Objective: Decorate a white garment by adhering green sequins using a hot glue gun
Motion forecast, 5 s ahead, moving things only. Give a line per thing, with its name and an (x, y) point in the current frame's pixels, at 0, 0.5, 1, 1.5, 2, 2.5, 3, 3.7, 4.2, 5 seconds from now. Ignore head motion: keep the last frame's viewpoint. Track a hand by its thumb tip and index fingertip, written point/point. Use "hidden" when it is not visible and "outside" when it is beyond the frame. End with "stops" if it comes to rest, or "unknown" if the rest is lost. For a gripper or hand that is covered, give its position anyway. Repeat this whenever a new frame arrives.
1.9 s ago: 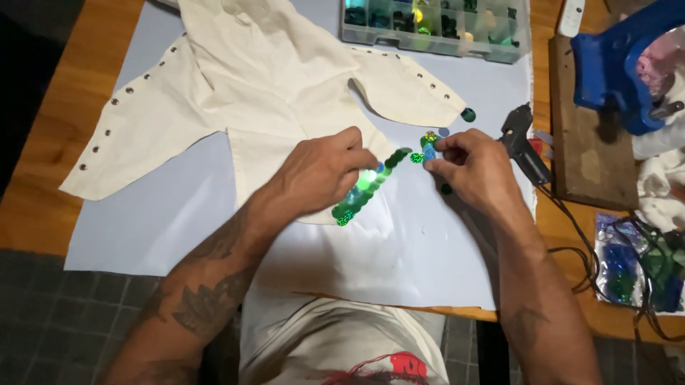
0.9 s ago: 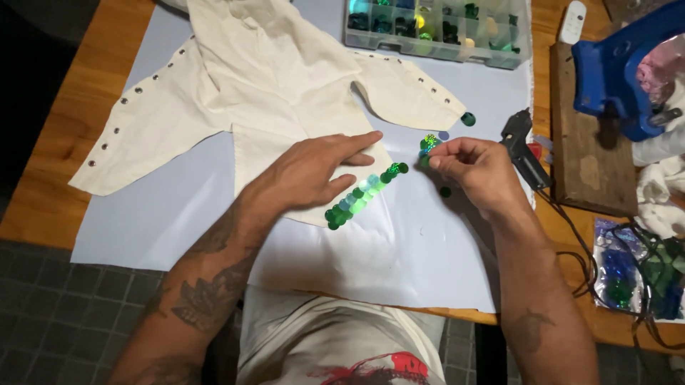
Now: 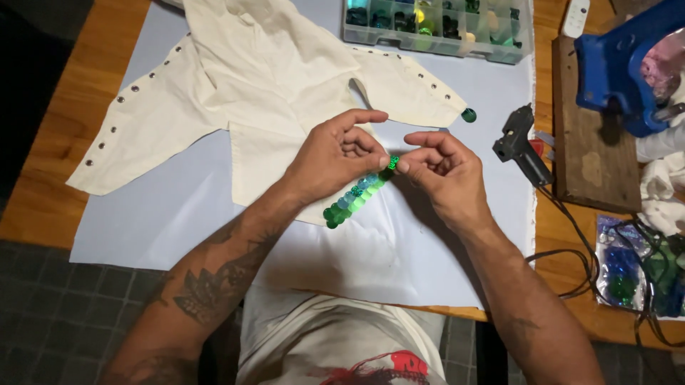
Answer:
green glitter sequin: (393, 163) (389, 158) (392, 158) (390, 150) (382, 173) (377, 174) (366, 179) stops
blue-green glitter sequin: hidden hidden hidden hidden hidden hidden hidden hidden (425, 144) (440, 143)
left hand: (384, 164)/(387, 117) (379, 156)/(379, 121) (381, 160)/(380, 128) (385, 157)/(380, 120) (346, 128)/(349, 126) (357, 135)/(347, 155) (351, 169)/(364, 174) (355, 172)/(363, 183) (355, 167)/(374, 176) (348, 149)/(374, 141)
right hand: (399, 166)/(409, 137) (408, 156)/(405, 142) (398, 155)/(396, 158) (401, 148)/(399, 150) (390, 174)/(393, 172) (385, 172)/(393, 174) (382, 172)/(392, 175) (412, 142)/(416, 143) (427, 154)/(431, 136) (443, 134)/(440, 134)

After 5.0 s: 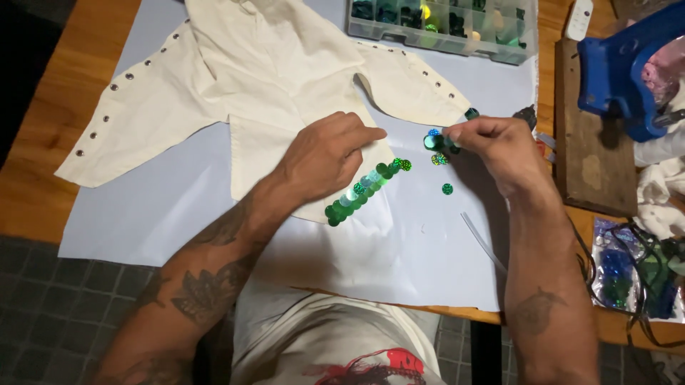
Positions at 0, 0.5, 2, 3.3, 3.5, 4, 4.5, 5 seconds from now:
blue-green glitter sequin: (447, 141) (434, 138) (410, 151) (388, 161) stops
left hand: (354, 145)/(381, 138) (386, 153)/(399, 145) (398, 157)/(400, 160) (362, 150)/(364, 146) (360, 156)/(371, 157) (361, 161)/(377, 164) (363, 171)/(380, 169) (361, 169)/(380, 170)
right hand: (451, 132)/(447, 133) (439, 132)/(437, 131) (408, 155)/(413, 151) (398, 157)/(403, 165) (396, 158)/(401, 167) (394, 161)/(399, 165) (429, 143)/(429, 146) (445, 159)/(445, 152)

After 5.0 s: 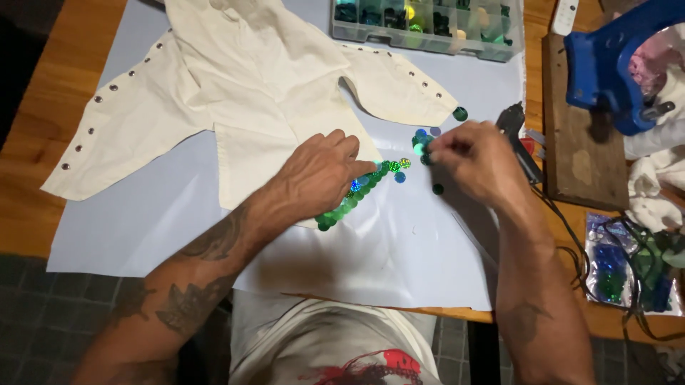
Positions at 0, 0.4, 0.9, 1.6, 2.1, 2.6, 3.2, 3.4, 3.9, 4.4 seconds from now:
green holographic sequin: (405, 163) (402, 168) (393, 155) (384, 156) stops
left hand: (351, 173)/(370, 173) (347, 174)/(373, 170) (358, 164)/(378, 160) (350, 162)/(371, 162) (352, 160)/(373, 162) (354, 164)/(376, 166) (356, 169)/(376, 167) (358, 165)/(380, 162) (362, 160)/(380, 159) (360, 159)/(382, 157)
right hand: (434, 160)/(434, 153) (399, 185)/(407, 176) (401, 158)/(401, 158) (390, 154)/(395, 160) (395, 153)/(395, 160) (396, 149)/(396, 156) (392, 153)/(394, 159) (391, 154)/(394, 160) (393, 155)/(396, 160) (410, 157)/(403, 152)

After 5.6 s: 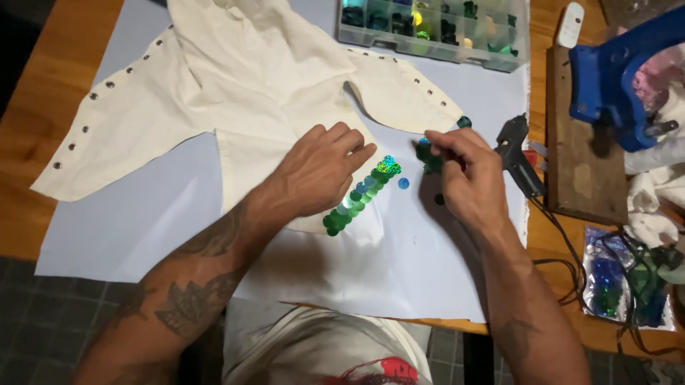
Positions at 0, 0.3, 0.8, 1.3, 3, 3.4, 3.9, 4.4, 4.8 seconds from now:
white garment: (276, 97) (276, 97) (276, 97) (276, 97) (276, 97) (276, 97) (276, 97) (271, 119) (263, 85)
left hand: (346, 167)/(371, 152) (343, 164)/(369, 147) (331, 178)/(355, 153) (304, 215)/(310, 173) (495, 347)/(514, 306) outside/(566, 383) outside (272, 164)/(216, 148) (204, 84)/(192, 77)
right hand: (455, 168)/(426, 137) (425, 182)/(406, 154) (428, 182)/(403, 157) (388, 213)/(361, 196) (684, 35)/(641, 57) unknown

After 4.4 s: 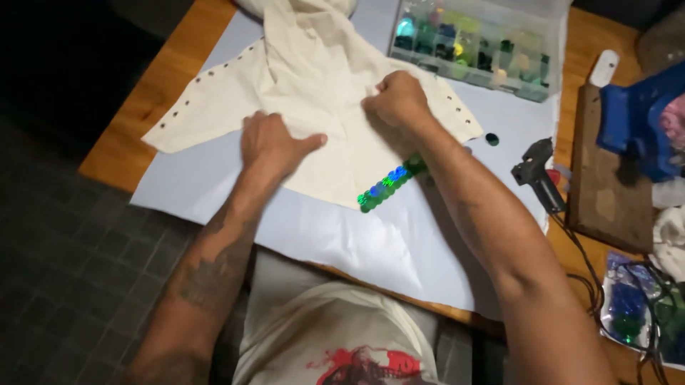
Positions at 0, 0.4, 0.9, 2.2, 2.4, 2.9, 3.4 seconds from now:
white garment: (327, 107) (330, 71) (324, 38) (316, 79) (319, 71) (325, 48) (328, 52)
left hand: (323, 142)/(279, 125) (289, 58)/(281, 55) outside (271, 67)/(273, 37) (271, 59)/(278, 30) (271, 9)/outside (279, 21)/(282, 4)
right hand: (363, 103)/(377, 97) (396, 39)/(402, 40) outside/(413, 8) (393, 70)/(398, 73) (401, 57)/(407, 60) (411, 8)/(418, 24) (410, 23)/(414, 31)

